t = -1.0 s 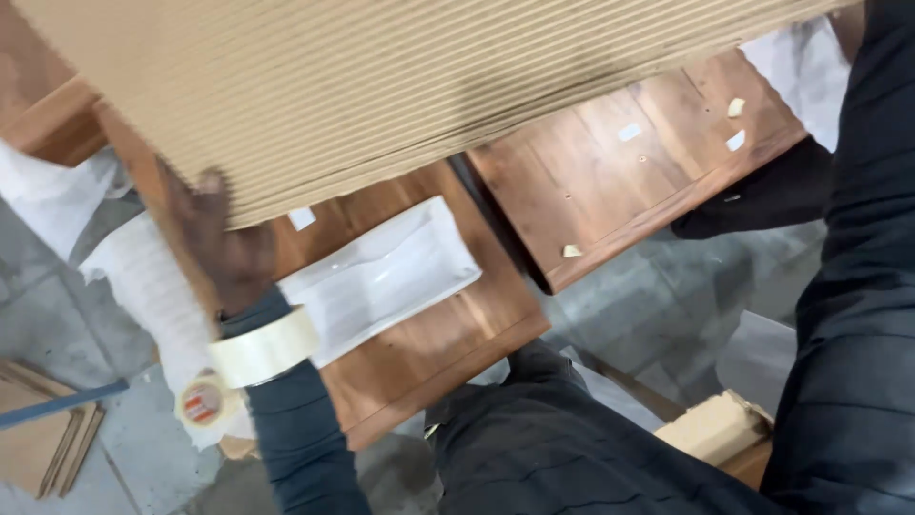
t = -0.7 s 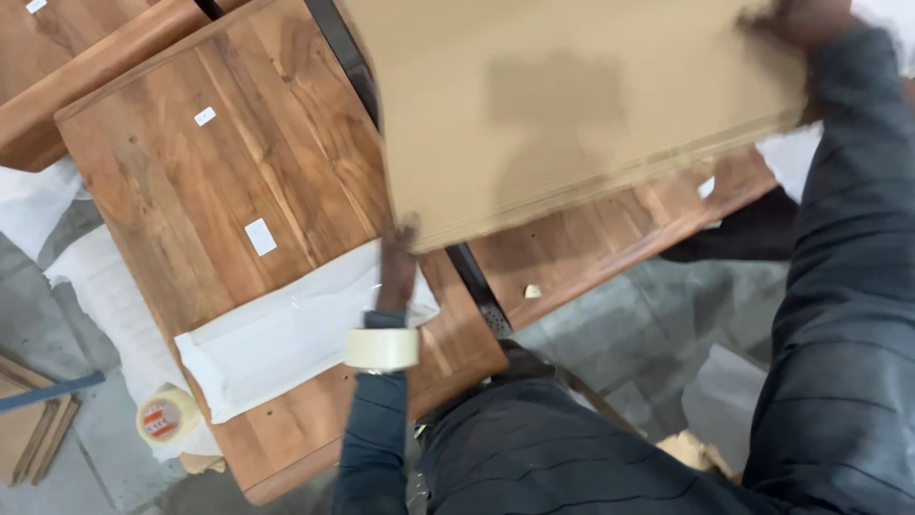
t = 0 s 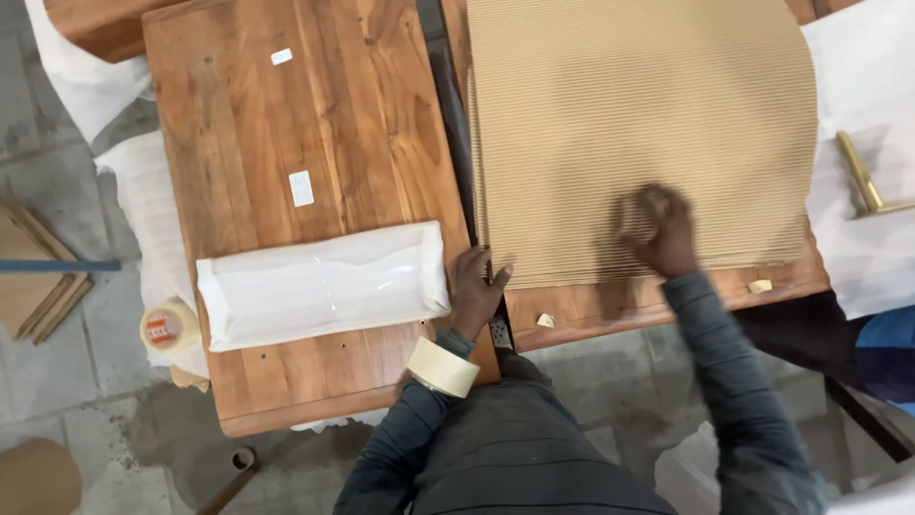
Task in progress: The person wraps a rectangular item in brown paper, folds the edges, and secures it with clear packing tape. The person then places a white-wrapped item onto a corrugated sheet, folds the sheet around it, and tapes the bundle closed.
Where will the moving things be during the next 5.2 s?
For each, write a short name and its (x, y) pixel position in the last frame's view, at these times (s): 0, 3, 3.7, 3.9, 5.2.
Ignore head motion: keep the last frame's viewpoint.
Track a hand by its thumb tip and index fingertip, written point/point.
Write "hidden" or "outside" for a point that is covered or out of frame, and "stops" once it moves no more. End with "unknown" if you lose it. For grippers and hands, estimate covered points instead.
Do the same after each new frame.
stack of corrugated cardboard sheets: (639, 129) (278, 267) stops
brown corrugated wrapping sheet: hidden (300, 114) (245, 170) (248, 184) (268, 264)
white foam-wrapped rectangular item: (325, 285) (201, 352) (28, 504) outside (156, 418)
roll of clear packing tape: (443, 368) (147, 409) outside outside outside
left hand: (509, 268)/(487, 248) (214, 325)/(209, 319) (70, 482)/(65, 469) (45, 489)/(40, 479) (61, 428)/(54, 422)
right hand: (619, 236)/(641, 195) (320, 144)/(288, 134) (212, 167)/(205, 157) unknown

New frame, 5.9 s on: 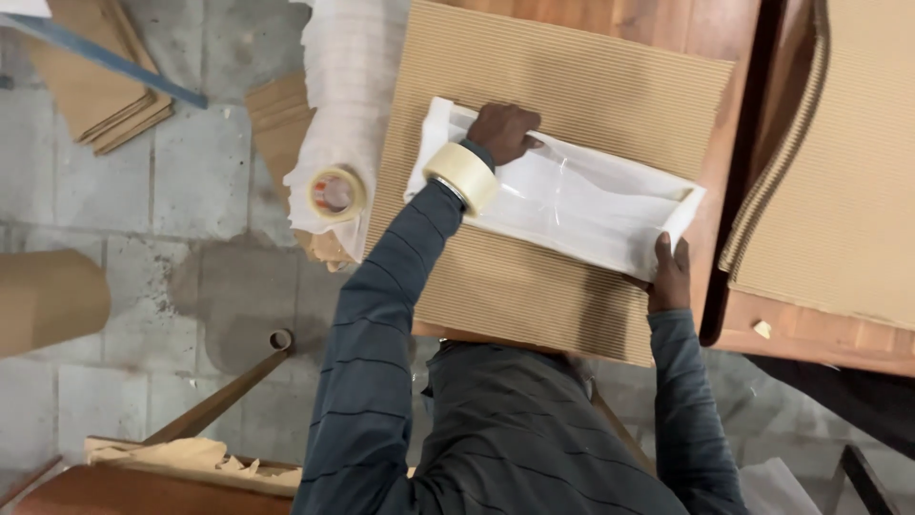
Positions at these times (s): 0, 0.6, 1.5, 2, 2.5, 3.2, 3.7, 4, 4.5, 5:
white foam-wrapped rectangular item: (555, 190) (558, 195) (561, 159) (556, 160) (563, 164) (567, 159) stops
roll of clear packing tape: (462, 177) (387, 293) (413, 307) (414, 306) (410, 304) (412, 300) (412, 301) (411, 301) (404, 299) (402, 295)
left hand: (539, 142)/(526, 134) (421, 192)/(402, 176) (473, 224)/(420, 184) (473, 219)/(424, 180) (471, 220)/(428, 179) (471, 214)/(428, 176) (472, 214)/(433, 179) (469, 213)/(432, 180) (443, 202)/(420, 177) (454, 203)/(425, 174)
right hand: (666, 237)/(659, 229) (667, 237)/(682, 227) (671, 167)/(695, 143) (666, 184)/(697, 168) (673, 187)/(698, 172) (679, 186)/(703, 169) (687, 189)/(706, 167) (690, 190)/(706, 165) (669, 195)/(688, 168) (662, 189)/(698, 162)

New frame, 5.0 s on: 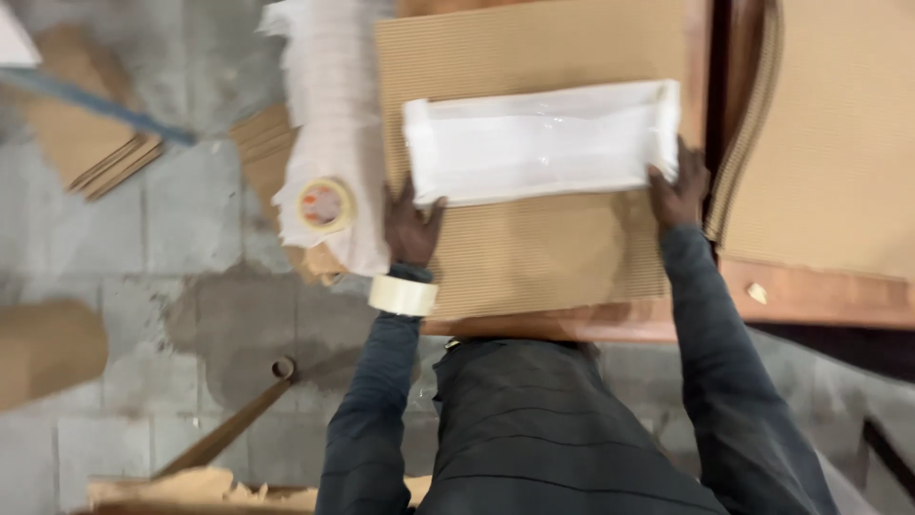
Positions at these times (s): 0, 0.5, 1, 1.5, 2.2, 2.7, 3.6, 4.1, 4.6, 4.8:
brown corrugated wrapping sheet: (540, 154) (540, 154) (540, 154) (545, 141) (552, 131) (545, 113) (554, 139) (556, 141) (568, 133) (559, 131)
roll of clear packing tape: (403, 295) (407, 294) (406, 296) (435, 325) (453, 316) (499, 260) (498, 249) (478, 234) (516, 86) (519, 92)
left hand: (447, 199)/(416, 173) (451, 198)/(422, 172) (450, 202)/(419, 179) (509, 309)/(502, 296) (514, 270)/(511, 262) (557, 206)/(537, 156) (552, 186)/(531, 157) (540, 177)/(533, 148) (579, 29)/(582, 28) (580, 55)/(588, 48)
right hand: (649, 169)/(680, 140) (653, 169)/(682, 136) (653, 169)/(682, 135) (600, 303)/(587, 257) (599, 253)/(594, 244) (571, 86)/(575, 60) (547, 163)/(540, 137) (550, 110)/(550, 98) (545, 128)/(568, 87) (546, 122)/(566, 88)

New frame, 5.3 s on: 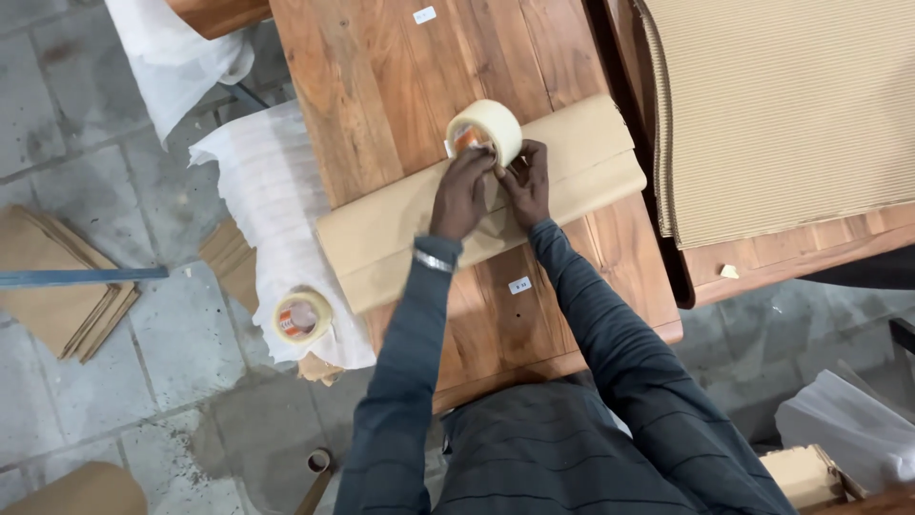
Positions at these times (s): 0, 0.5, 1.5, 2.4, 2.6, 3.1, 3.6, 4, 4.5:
roll of clear packing tape: (483, 134) (481, 179) (484, 184) (495, 208) (497, 208) (499, 209) (494, 228) (505, 263) (524, 264)
left hand: (480, 176)/(484, 156) (460, 212)/(457, 204) (476, 151)/(469, 142) (463, 130)/(460, 132) (469, 140)/(459, 137) (467, 139)/(456, 149) (506, 278)/(484, 240) (510, 270)/(480, 231) (505, 275)/(478, 232)
right hand: (492, 170)/(510, 146) (479, 197)/(501, 165) (477, 204)/(500, 170) (505, 226)/(502, 216) (506, 226)/(503, 219) (507, 225)/(510, 207) (508, 224)/(499, 219) (507, 244)/(506, 244) (509, 248)/(516, 248)

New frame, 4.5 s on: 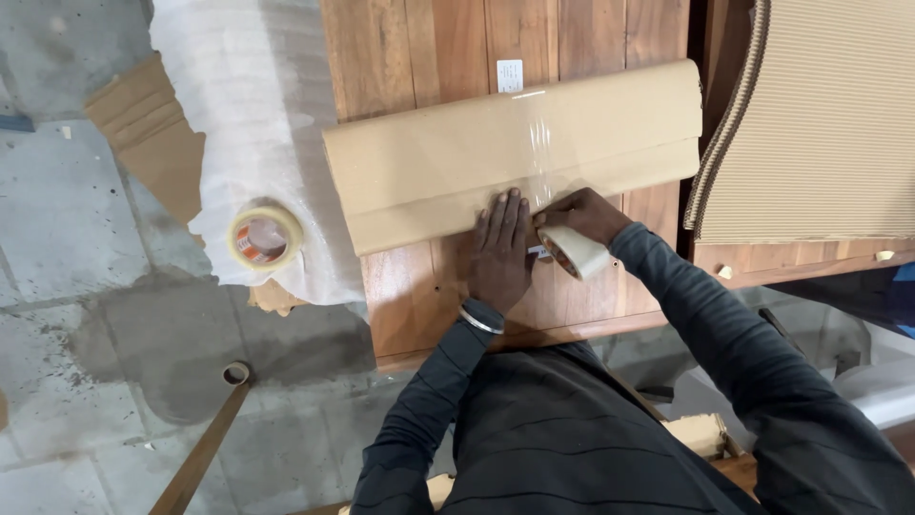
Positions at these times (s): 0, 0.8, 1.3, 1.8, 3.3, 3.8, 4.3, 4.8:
brown corrugated wrapping sheet: (518, 154) (603, 205) (620, 190) (604, 174) (656, 245) (624, 249) (634, 245) (656, 229)
roll of clear packing tape: (575, 252) (663, 288) (634, 158) (635, 242) (603, 172) (542, 145) (565, 133) (618, 256)
left hand: (534, 250)/(520, 199) (453, 312)/(437, 312) (475, 231)/(427, 215) (553, 155)/(535, 122) (623, 264)/(623, 237) (622, 245)/(622, 221) (597, 248)/(584, 212) (583, 225)/(594, 182)
right hand: (542, 220)/(544, 219) (618, 235)/(608, 228) (583, 89)/(568, 96) (595, 185)/(590, 179) (677, 279)/(664, 271) (514, 127)/(509, 94) (547, 91)/(532, 85) (603, 241)/(603, 241)

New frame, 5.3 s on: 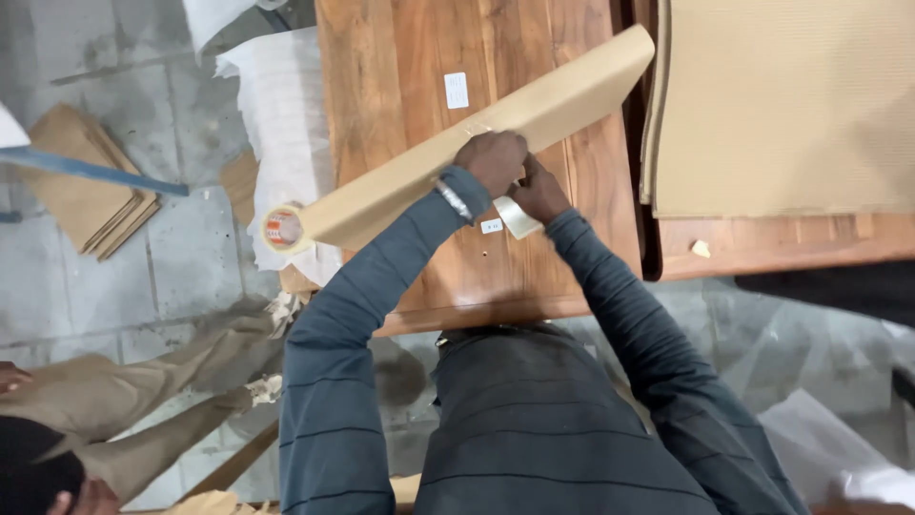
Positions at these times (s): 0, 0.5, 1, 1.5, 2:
brown corrugated wrapping sheet: (479, 143) (478, 147) (481, 153) (492, 163) (499, 198)
roll of clear packing tape: (518, 213) (510, 220) (495, 40) (509, 74) (661, 114)
left hand: (511, 165)/(513, 157) (521, 168)/(518, 170) (524, 173)/(526, 177) (534, 207)/(528, 180) (495, 248)/(509, 248)
right hand: (502, 185)/(515, 163) (511, 191)/(507, 186) (488, 61)/(482, 47) (489, 101)/(487, 94) (657, 148)/(654, 132)

